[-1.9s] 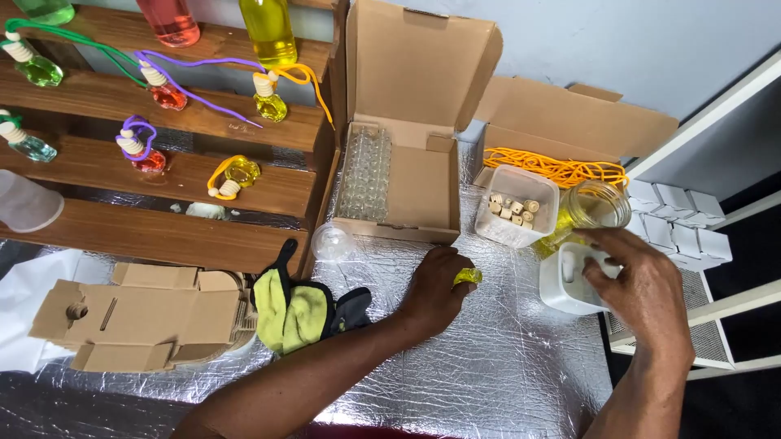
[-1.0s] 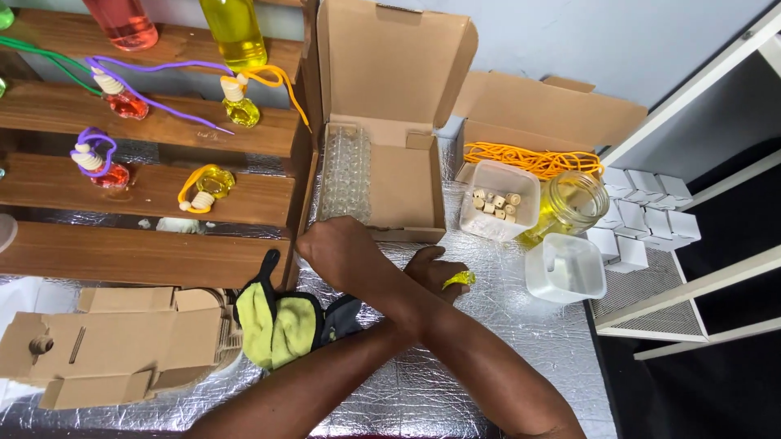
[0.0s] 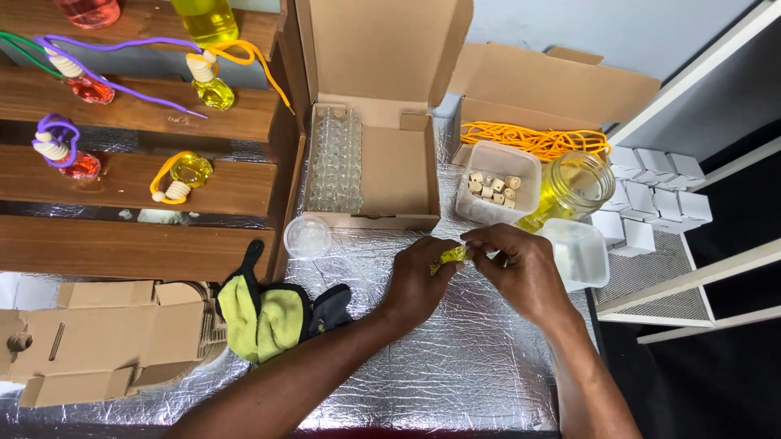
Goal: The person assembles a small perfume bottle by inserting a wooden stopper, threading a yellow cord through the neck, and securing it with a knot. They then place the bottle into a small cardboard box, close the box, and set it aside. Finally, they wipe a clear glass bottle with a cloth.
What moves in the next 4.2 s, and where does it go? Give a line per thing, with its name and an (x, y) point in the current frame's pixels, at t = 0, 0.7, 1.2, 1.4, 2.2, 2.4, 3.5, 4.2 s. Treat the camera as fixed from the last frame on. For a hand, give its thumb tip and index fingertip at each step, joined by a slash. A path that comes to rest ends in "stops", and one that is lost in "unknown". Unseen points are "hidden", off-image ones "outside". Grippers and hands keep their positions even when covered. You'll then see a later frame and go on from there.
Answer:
wooden bottle cap: hidden hidden hidden hidden hidden (494, 155) (468, 241) (472, 256)
right hand: (473, 257)/(464, 240) (461, 259)/(460, 244) (459, 256)/(449, 245) (460, 253)/(448, 244) (483, 182)/(478, 183) (500, 169)/(500, 167) (475, 249)/(463, 228) (472, 260)/(470, 251)

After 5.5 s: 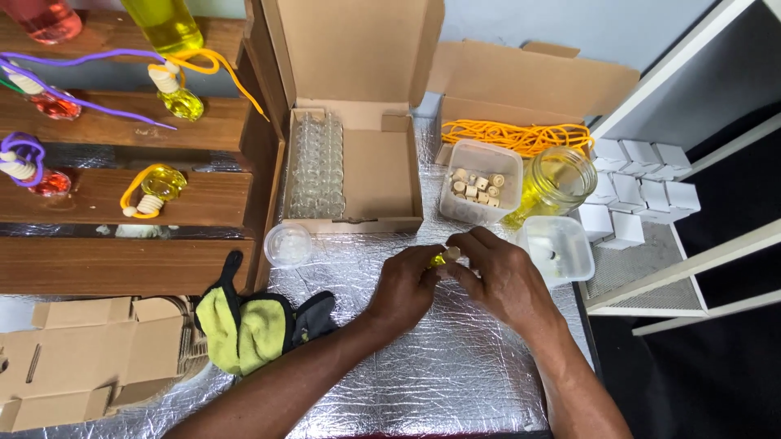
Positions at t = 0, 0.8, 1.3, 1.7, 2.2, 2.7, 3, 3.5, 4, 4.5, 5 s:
small glass bottle of yellow perfume: (438, 259) (437, 267) (443, 262) (441, 270) (442, 270) (426, 248) (423, 246) (424, 253) (429, 262) (427, 254) (426, 257)
wooden bottle cap: (453, 252) (454, 252) (454, 253) (452, 257) (456, 258) (433, 237) (430, 237) (437, 242) (450, 254) (441, 250) (441, 253)
yellow-orange cord: hidden hidden hidden hidden hidden (564, 46) (490, 323) (480, 354) (482, 346) (496, 347) (496, 347)
left hand: (440, 268)/(446, 248) (440, 271)/(446, 264) (454, 270)/(453, 256) (455, 281)/(456, 253) (457, 278)/(456, 256) (440, 254)/(437, 234) (433, 252)/(432, 230) (433, 259)/(433, 245) (440, 266)/(442, 272) (435, 264)/(441, 246) (431, 265)/(437, 246)
right hand: (440, 264)/(444, 251) (443, 248)/(466, 272) (528, 130)/(529, 120) (467, 135)/(453, 125) (463, 130)/(458, 124) outside (551, 255)/(545, 252) (433, 252)/(450, 260) (435, 250)/(466, 268) (448, 265)/(451, 247) (441, 264)/(441, 239)

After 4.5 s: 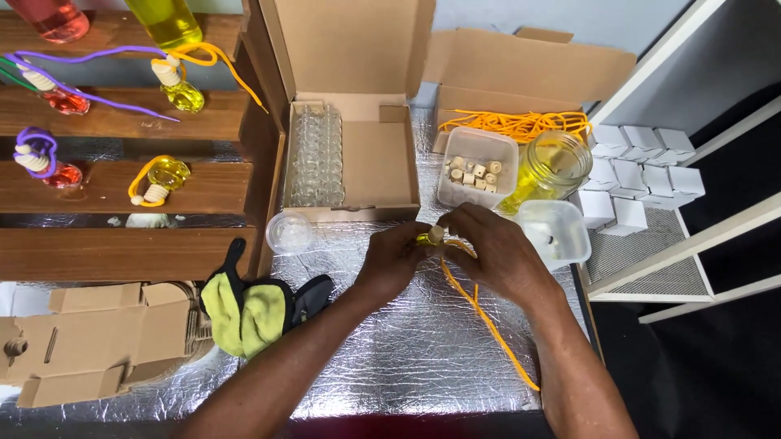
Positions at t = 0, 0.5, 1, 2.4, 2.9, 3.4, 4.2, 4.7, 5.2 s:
small glass bottle of yellow perfume: (425, 239) (424, 241) (423, 242) (409, 234) (405, 239) stops
wooden bottle cap: (437, 233) (438, 236) (437, 234) (461, 208) (446, 219) (445, 222) (447, 248) (487, 349) (484, 330)
yellow-orange cord: (481, 313) (481, 313) (481, 313) (481, 313) (481, 313) (481, 313) (481, 313) (481, 313) (504, 381)
left hand: (433, 248)/(438, 231) (429, 249)/(435, 231) (435, 249)/(436, 229) (416, 240)/(412, 221) (410, 254)/(407, 228) (404, 249)/(402, 220) (445, 259)/(452, 237) (483, 358)/(490, 355) (475, 343)/(493, 336)
right hand: (444, 246)/(446, 229) (437, 246)/(436, 222) (438, 243)/(429, 231) (464, 213)/(454, 197) (451, 224)/(444, 213) (447, 225)/(441, 214) (524, 250)/(514, 248) (513, 304)/(511, 308) (532, 343)/(539, 350)

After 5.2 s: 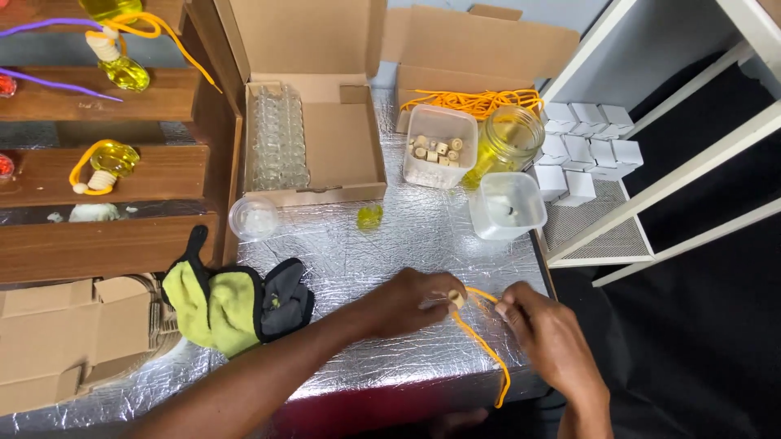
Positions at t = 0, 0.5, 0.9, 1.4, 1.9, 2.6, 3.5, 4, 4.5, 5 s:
wooden bottle cap: (455, 298) (439, 267) (437, 255) (432, 248) (432, 252) (431, 251) (433, 253) (433, 257) stops
yellow-orange cord: (476, 335) (494, 320) (488, 303) (487, 304) (493, 302) (524, 306) (513, 318) (505, 327) (446, 308) (459, 308)
left hand: (448, 310)/(464, 302) (439, 271)/(447, 265) (435, 262)/(440, 249) (430, 249)/(442, 238) (433, 256)/(439, 241) (435, 259)/(434, 240) (439, 261)/(435, 243) (438, 268)/(437, 248) (439, 268)/(435, 255) (440, 269)/(433, 256)
right hand: (499, 306)/(506, 312) (502, 279)/(499, 248) (492, 280)/(487, 228) (479, 262)/(472, 233) (483, 239)/(469, 251) (453, 257)/(449, 250) (451, 263)/(446, 266) (446, 264)/(439, 262) (443, 266)/(436, 258) (442, 268)/(439, 248)

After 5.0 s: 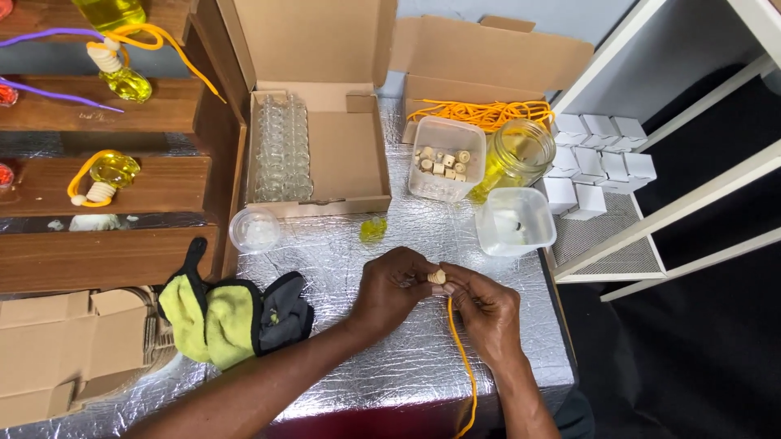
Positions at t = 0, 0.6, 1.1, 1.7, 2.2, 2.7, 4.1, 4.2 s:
wooden bottle cap: (437, 277) (445, 280) (492, 281) (610, 270) (506, 283) (436, 258) (390, 218) (385, 214)
yellow-orange cord: (464, 356) (465, 361) (489, 335) (532, 258) (496, 308) (442, 310) (424, 279) (423, 279)
left hand: (444, 287)/(438, 274) (436, 279)/(439, 275) (404, 252)/(412, 252) (403, 248)/(408, 245) (437, 280)/(446, 264) (426, 257)/(431, 247) (395, 223)/(388, 206) (390, 220)/(383, 203)
right hand: (446, 286)/(444, 265) (442, 286)/(443, 271) (479, 290)/(479, 274) (608, 273)/(612, 261) (506, 299)/(496, 268) (448, 278)/(439, 233) (430, 296)/(431, 319) (433, 296)/(432, 318)

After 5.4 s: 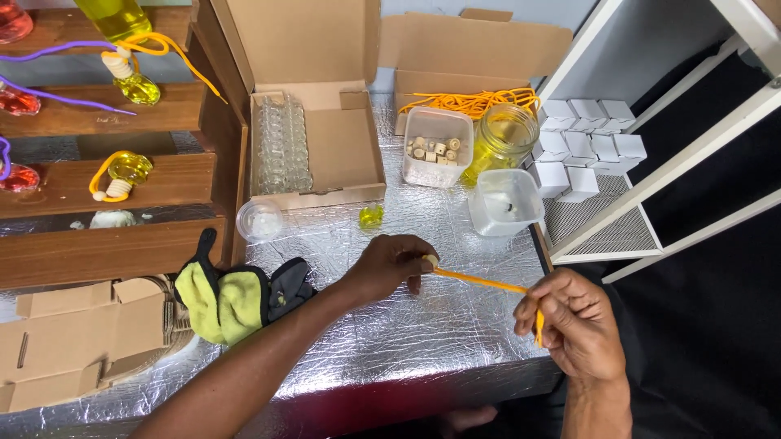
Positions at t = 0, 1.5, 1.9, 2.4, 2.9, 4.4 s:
wooden bottle cap: (430, 261) hidden (404, 194) (401, 196) (396, 201) hidden
yellow-orange cord: (488, 283) (509, 263) (431, 247) (432, 249) (434, 252) (418, 234)
left hand: (433, 265)/(436, 264) (431, 251)/(432, 220) (387, 203)/(374, 195) (370, 224)/(372, 203) (377, 224)/(378, 208) (394, 229)/(396, 246)
right hand: (543, 298)/(532, 298) (429, 271)/(418, 237) (405, 204)/(392, 191) (405, 201)/(389, 187) (402, 205)/(389, 193) (434, 207)/(412, 182)

